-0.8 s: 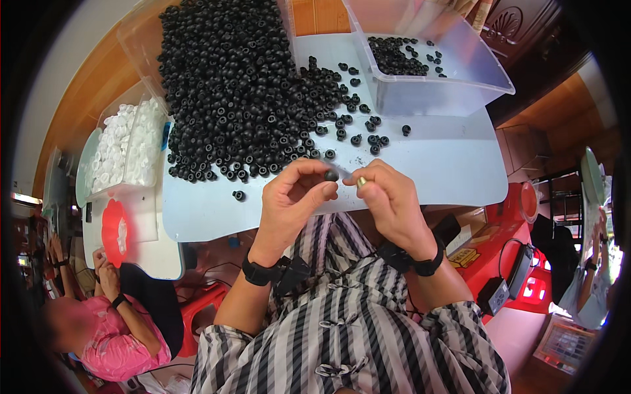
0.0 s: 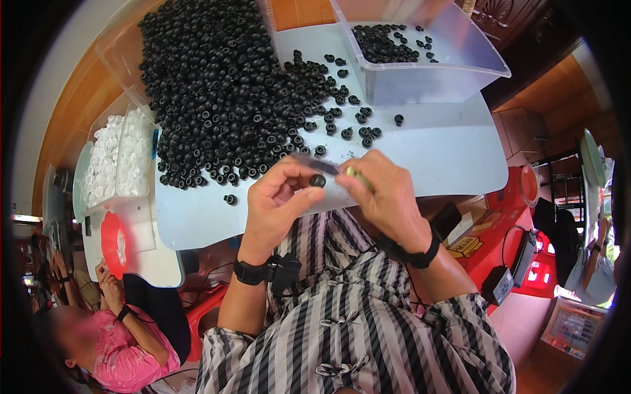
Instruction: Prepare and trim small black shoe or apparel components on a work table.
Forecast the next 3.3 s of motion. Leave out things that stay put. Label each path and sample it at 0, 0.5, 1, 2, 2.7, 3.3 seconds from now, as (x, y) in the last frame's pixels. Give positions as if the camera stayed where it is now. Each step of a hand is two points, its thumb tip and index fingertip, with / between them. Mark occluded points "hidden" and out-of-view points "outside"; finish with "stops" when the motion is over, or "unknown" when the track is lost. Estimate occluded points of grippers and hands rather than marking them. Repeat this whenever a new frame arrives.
small knife with pale green handle: (335, 171) (345, 159) (405, 146) (383, 143) (375, 146) (331, 190)
small black round component: (319, 151) (319, 151) (319, 151) (347, 165) (334, 175) (322, 175)
left hand: (318, 194)/(315, 172) (327, 194)/(324, 171) (364, 53)/(359, 41) (345, 176)/(352, 154) (336, 188)/(336, 165) (322, 187)/(325, 169)
right hand: (341, 180)/(349, 170) (334, 179)/(336, 183) (393, 154)/(378, 152) (358, 163)/(354, 163) (348, 171)/(348, 170) (338, 200)/(343, 184)

